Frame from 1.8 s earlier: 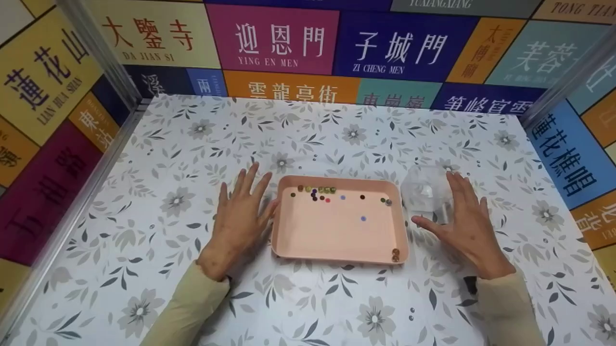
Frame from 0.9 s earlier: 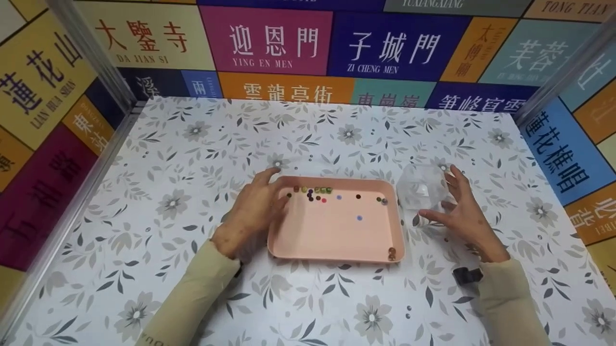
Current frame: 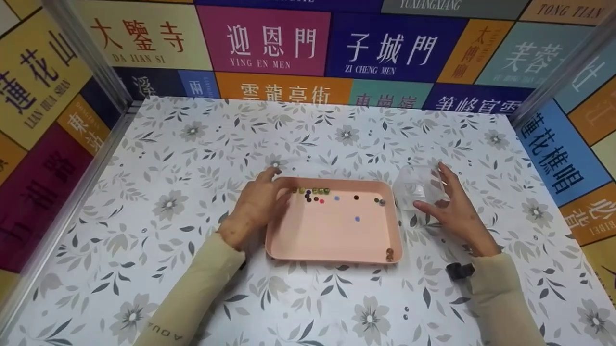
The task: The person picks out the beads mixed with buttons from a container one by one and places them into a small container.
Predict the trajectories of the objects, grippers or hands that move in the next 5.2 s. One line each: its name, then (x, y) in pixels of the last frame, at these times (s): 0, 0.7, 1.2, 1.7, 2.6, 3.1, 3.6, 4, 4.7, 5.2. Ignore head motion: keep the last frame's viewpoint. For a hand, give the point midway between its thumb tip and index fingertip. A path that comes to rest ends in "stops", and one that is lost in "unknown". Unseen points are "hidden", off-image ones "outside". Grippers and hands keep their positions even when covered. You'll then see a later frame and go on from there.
brown glass bead: (294, 190) (294, 190) (293, 194) (290, 195) (299, 184) (309, 184) (315, 182) (318, 180) stops
left hand: (299, 185) (303, 186) (302, 188) (297, 193) (306, 182) (314, 181) (321, 180) (325, 180) stops

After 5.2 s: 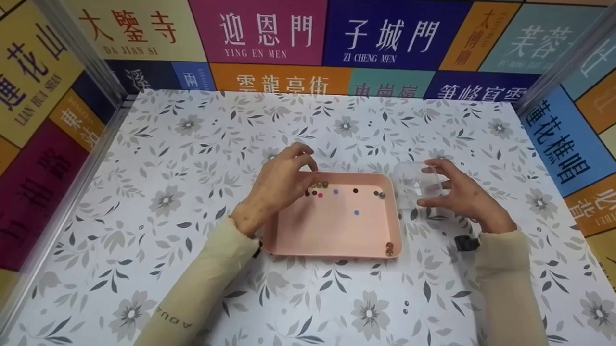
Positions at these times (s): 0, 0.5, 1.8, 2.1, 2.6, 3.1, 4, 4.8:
brown glass bead: (317, 173) (326, 170) (352, 173) (357, 173) (366, 175) (375, 177) (388, 181) (396, 183)
left hand: (324, 171) (332, 167) (359, 169) (364, 170) (373, 172) (382, 176) (395, 178) (404, 179)

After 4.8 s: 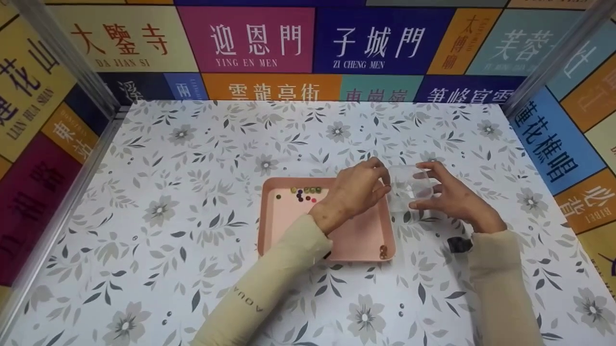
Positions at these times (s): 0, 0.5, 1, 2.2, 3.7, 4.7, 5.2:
brown glass bead: (388, 186) (397, 187) (400, 188) (397, 191) (408, 185) hidden hidden
left hand: (395, 182) (403, 183) (406, 184) (403, 187) (387, 200) (385, 229) (384, 238)

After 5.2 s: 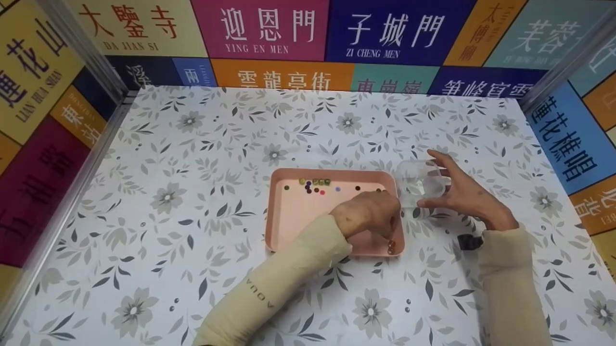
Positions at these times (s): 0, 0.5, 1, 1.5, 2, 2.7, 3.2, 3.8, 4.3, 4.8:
amber glass bead: (391, 243) (391, 243) (391, 244) (391, 244) (392, 243) hidden hidden hidden hidden (409, 183)
left hand: (393, 233) (390, 235) (390, 234) (393, 235) (395, 236) (393, 212) (391, 198) (399, 186) (406, 181) (414, 180)

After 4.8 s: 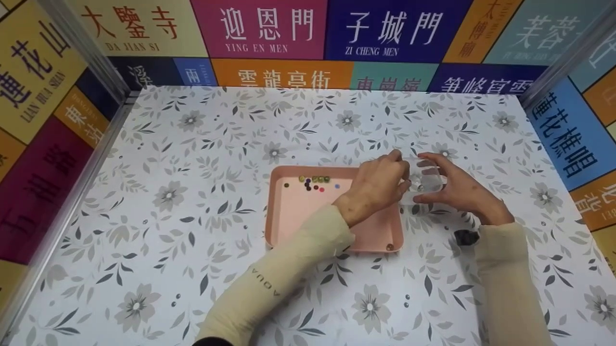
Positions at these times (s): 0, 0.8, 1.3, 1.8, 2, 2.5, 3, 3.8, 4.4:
amber glass bead: (408, 180) (413, 184) (419, 187) stops
left hand: (413, 176) (418, 179) (415, 177) (415, 179) (414, 179) (412, 179) (408, 190) (393, 227) (394, 240)

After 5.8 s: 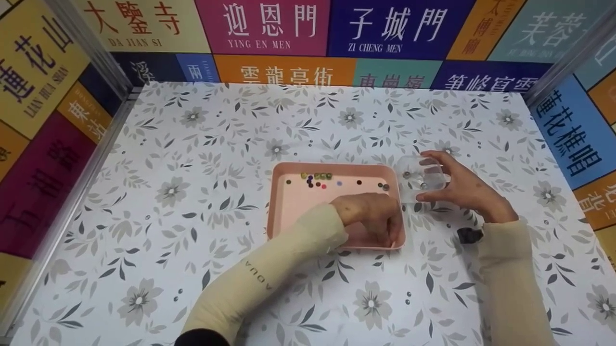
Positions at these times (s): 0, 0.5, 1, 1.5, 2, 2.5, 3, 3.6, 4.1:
amber glass bead: (393, 243) (388, 232) (389, 204) (395, 195) (400, 186) (406, 176) (409, 175) (411, 180) (410, 182)
left hand: (393, 239) (391, 224) (395, 200) (400, 190) (407, 181) (410, 174) (414, 170) (416, 173) (414, 176)

